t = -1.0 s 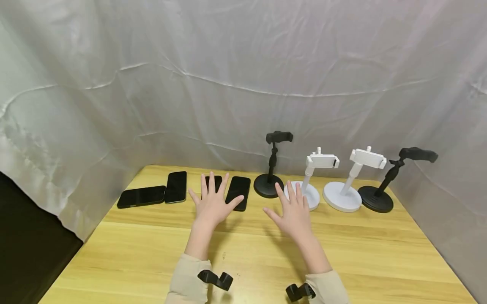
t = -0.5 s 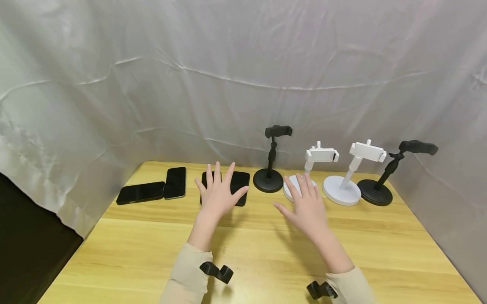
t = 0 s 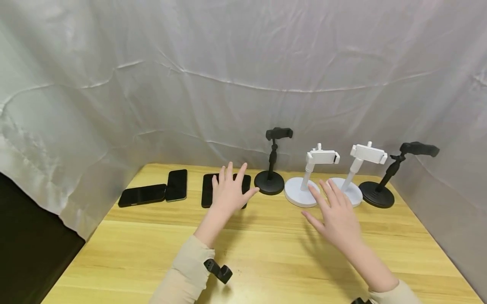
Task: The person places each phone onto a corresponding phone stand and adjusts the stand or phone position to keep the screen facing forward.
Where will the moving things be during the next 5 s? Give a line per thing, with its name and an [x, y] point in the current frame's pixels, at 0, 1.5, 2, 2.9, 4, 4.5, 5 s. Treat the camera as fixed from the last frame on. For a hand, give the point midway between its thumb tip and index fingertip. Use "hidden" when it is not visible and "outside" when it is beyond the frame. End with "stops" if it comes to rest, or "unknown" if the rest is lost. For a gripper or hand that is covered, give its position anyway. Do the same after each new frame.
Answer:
right hand: [307, 198] [381, 191] [387, 187] [410, 168] [422, 155] [423, 150] [426, 151]

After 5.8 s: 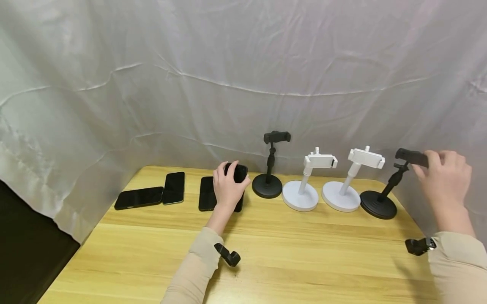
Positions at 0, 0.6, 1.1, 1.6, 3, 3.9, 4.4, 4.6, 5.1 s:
black smartphone: [234, 187] [236, 186] [238, 185] [242, 184] [272, 182] [308, 189] [318, 190] [322, 191] [333, 191]
left hand: [245, 169] [247, 167] [249, 167] [255, 165] [287, 166] [325, 175] [336, 178] [340, 178] [350, 178]
right hand: [424, 158] [430, 162] stops

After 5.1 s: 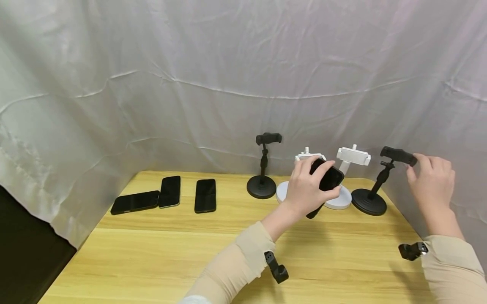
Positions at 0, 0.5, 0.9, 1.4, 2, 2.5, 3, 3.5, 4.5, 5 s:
black smartphone: [321, 187] [330, 186] [339, 186] [350, 186] [358, 184] [365, 180] [372, 178] [384, 175] [394, 174] [396, 168]
left hand: [337, 175] [347, 175] [356, 175] [368, 175] [375, 172] [382, 167] [389, 165] [399, 165] [412, 160] [415, 153]

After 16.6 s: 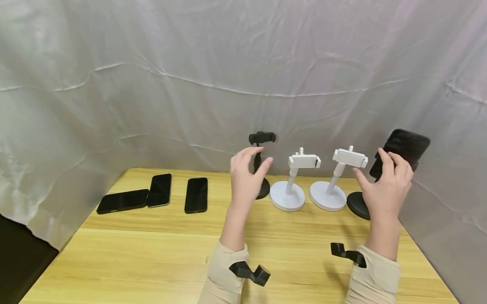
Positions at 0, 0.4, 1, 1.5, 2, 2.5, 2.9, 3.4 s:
left hand: [269, 154] [238, 151] [216, 159] [202, 173] [205, 178] stops
right hand: [369, 159] [354, 160] [351, 162] [355, 161] stops

